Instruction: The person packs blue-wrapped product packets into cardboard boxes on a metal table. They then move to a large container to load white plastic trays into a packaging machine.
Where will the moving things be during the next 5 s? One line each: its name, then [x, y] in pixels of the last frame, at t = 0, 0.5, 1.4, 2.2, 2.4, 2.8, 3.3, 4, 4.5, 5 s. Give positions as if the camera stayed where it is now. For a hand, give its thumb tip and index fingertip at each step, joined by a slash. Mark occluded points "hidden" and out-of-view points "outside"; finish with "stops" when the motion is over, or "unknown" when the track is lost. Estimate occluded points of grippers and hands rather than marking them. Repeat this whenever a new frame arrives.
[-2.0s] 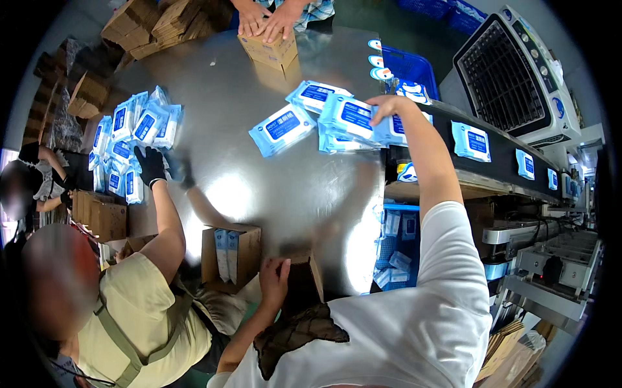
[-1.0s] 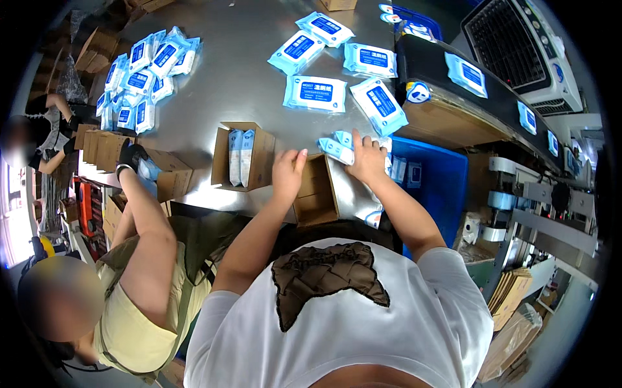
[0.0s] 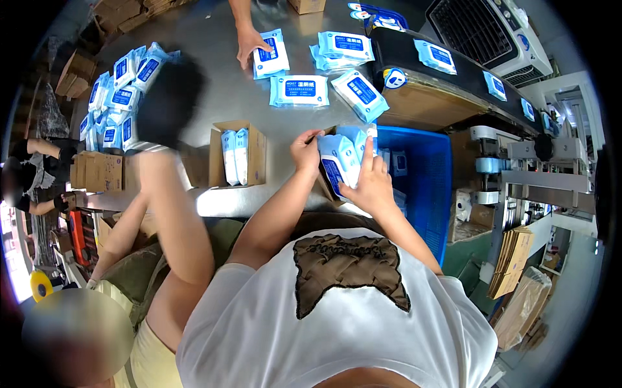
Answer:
small brown cardboard box: [331, 173] [338, 174] [347, 171] [241, 160] [243, 158] [237, 161] stops
pair of blue wet wipe packets: [343, 160] [338, 166] [347, 171] [230, 149] [231, 146] [235, 159] stops
small brown cardboard box: hidden hidden hidden [514, 265] [511, 265] [510, 263] [463, 236] [321, 168] [331, 168] [331, 167]
left hand: [322, 135]/[321, 131] [316, 132]/[317, 136] [335, 149]/[329, 133] [247, 171]/[237, 149] [253, 170]/[241, 145] [296, 152]/[281, 127] [368, 160]/[355, 126] [306, 168]/[282, 158] [326, 172]/[298, 150] [324, 190]/[331, 149]
right hand: [346, 187]/[374, 139] [339, 173]/[354, 147] [360, 177]/[367, 151] [506, 236]/[526, 232] [497, 266]/[506, 262] [517, 272]/[517, 274] [412, 171]/[419, 156] [369, 159]/[362, 151] [338, 205]/[343, 174] [339, 173]/[338, 160]

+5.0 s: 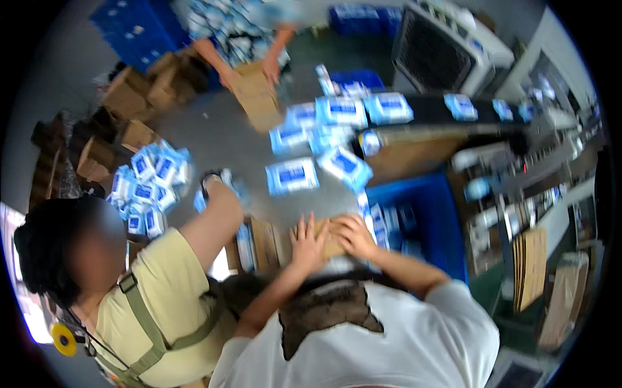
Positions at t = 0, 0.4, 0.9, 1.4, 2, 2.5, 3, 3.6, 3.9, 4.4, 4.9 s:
small brown cardboard box: [328, 239] [313, 223] [304, 253] [302, 256] [303, 255] [304, 254] [303, 254] [316, 233] [319, 233] [325, 235] [304, 233]
pair of blue wet wipe packets: hidden [353, 108] [353, 108] [315, 126] [275, 154] [278, 202] [278, 202] [330, 200] [323, 220] [314, 228] [298, 226]
left hand: [329, 259]/[327, 222] [288, 236]/[311, 235] [287, 243]/[280, 230] [288, 255]/[278, 237] [290, 255]/[280, 237] [295, 249]/[282, 235] [292, 248]/[279, 233] [294, 221]/[291, 220] [303, 217]/[298, 212] [299, 208]/[301, 211] [311, 229]/[297, 216]
right hand: [339, 242]/[336, 231] [329, 252]/[323, 230] [323, 204]/[314, 188] [326, 126]/[318, 110] [296, 177]/[292, 164] [280, 202]/[275, 195] [290, 218]/[280, 199] [342, 199]/[351, 165] [328, 215]/[346, 179] [323, 238]/[329, 198] [326, 250]/[324, 230]

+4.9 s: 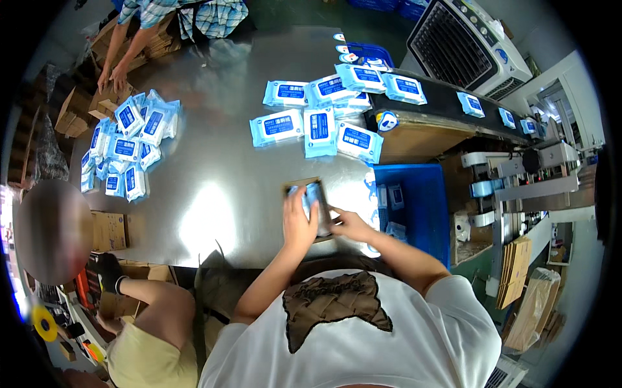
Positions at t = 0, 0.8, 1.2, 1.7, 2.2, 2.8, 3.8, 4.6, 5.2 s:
small brown cardboard box: [308, 208] [230, 205] stops
pair of blue wet wipe packets: [309, 201] [230, 206] stops
blue wet wipe packet with flip lid: [320, 132] [314, 175] [350, 216] [361, 252] [369, 261] [358, 222] [305, 168] [312, 166] [312, 166]
small brown cardboard box: hidden hidden hidden hidden hidden [525, 285] [553, 266] [333, 232] [327, 214]
left hand: [319, 204]/[303, 189] [303, 190]/[303, 185] [326, 198]/[326, 186] [303, 213]/[324, 209] [291, 218]/[320, 209] [341, 214]/[341, 209] [291, 180]/[281, 174] [318, 226]/[292, 218] [330, 216]/[302, 197]
right hand: [329, 228]/[326, 205] [321, 208]/[314, 203] [370, 237]/[358, 219] [401, 214]/[391, 216] [412, 217]/[405, 221] [370, 235]/[364, 215] [535, 293]/[539, 293] [373, 232]/[366, 231] [342, 221]/[336, 195]

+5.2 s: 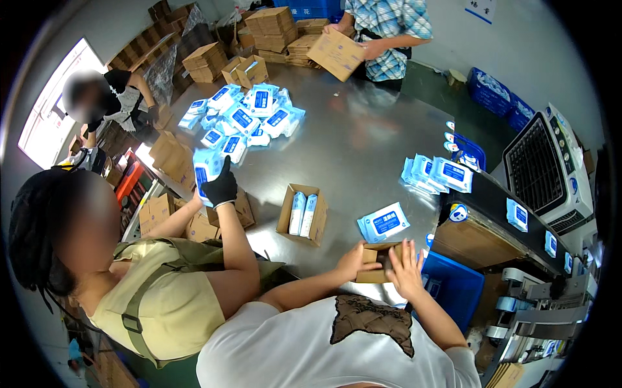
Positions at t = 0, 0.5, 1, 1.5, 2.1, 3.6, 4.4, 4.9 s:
small brown cardboard box: [377, 263] [385, 243] [345, 267] [358, 267] [360, 268] [377, 275] [380, 266] [307, 242]
pair of blue wet wipe packets: hidden hidden [461, 175] [455, 174] [410, 185] [383, 257] [380, 264] [307, 227]
left hand: [378, 266]/[364, 241] [374, 249]/[369, 221] [331, 243]/[330, 242] [350, 248]/[343, 248] [351, 249]/[344, 249] [384, 237]/[383, 236] [378, 237]/[375, 232] [334, 197]/[339, 187]
right hand: [386, 274]/[394, 249] [410, 260]/[425, 242] [352, 296]/[353, 295] [454, 178]/[456, 159] [412, 202]/[416, 174] [383, 257]/[401, 235] [395, 275]/[406, 252] [385, 277]/[394, 257]

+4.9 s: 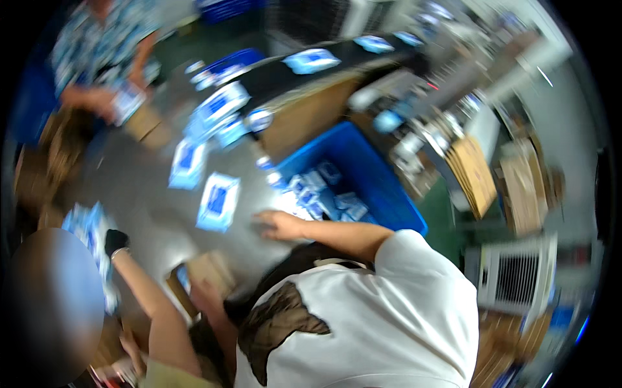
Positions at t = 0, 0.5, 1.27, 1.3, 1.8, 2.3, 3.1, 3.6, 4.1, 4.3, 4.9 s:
small brown cardboard box: [201, 282] [185, 285] [174, 280] [173, 282] [186, 289] stops
small brown cardboard box: [474, 175] [477, 174] [478, 169] [480, 166] [249, 254] [249, 249] [247, 230] [240, 219] [245, 245] stops
pair of blue wet wipe packets: hidden hidden hidden hidden hidden hidden hidden [240, 83] [204, 93] [210, 104] [215, 159]
left hand: [171, 234]/[164, 222] [189, 169]/[194, 158] [230, 213]/[229, 203] [230, 211]/[229, 201] [241, 252]/[229, 245] [233, 258]/[214, 257] [254, 244]/[229, 223] [223, 248]/[242, 237] [217, 238]/[219, 243] [220, 239]/[222, 243] [216, 233]/[219, 241]
right hand: [268, 234]/[254, 214] [455, 176]/[463, 162] [494, 177]/[496, 170] [498, 175]/[501, 167] [286, 239]/[271, 233] [282, 220]/[274, 219] [259, 233]/[250, 225] [260, 242]/[250, 238] [210, 118]/[205, 99] [210, 106]/[206, 99] [236, 171]/[207, 149]

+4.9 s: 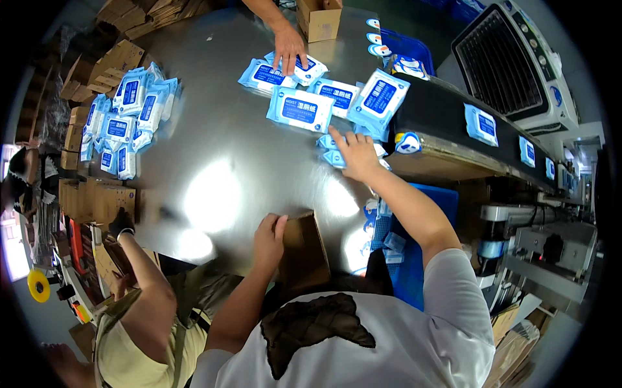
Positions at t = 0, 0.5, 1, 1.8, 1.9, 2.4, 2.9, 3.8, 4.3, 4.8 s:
small brown cardboard box: [302, 250] [301, 258] [307, 266] [304, 241] [292, 238] [252, 214] [219, 215] [228, 255] stops
pair of blue wet wipe packets: [340, 151] [364, 205] [319, 277] [306, 249] [303, 247] [253, 216] [212, 218] [226, 292] stops
small brown cardboard box: hidden hidden hidden [490, 346] [490, 346] [494, 342] [495, 342] [499, 341] [447, 335] [318, 258]
left hand: [284, 217]/[281, 222] [291, 218]/[286, 216] [309, 203]/[307, 203] [323, 246]/[312, 229] [315, 251]/[304, 228] [256, 214]/[256, 193] [223, 217]/[217, 197] [259, 223]/[247, 201] [304, 235]/[313, 219] [272, 226]/[257, 217]
right hand: [346, 169]/[337, 128] [360, 206]/[393, 181] [325, 264]/[370, 223] [316, 262]/[324, 239] [311, 271]/[316, 247] [487, 321]/[502, 311] [490, 314]/[502, 302] [507, 326]/[510, 322] [472, 337]/[479, 329] [346, 265]/[347, 254]

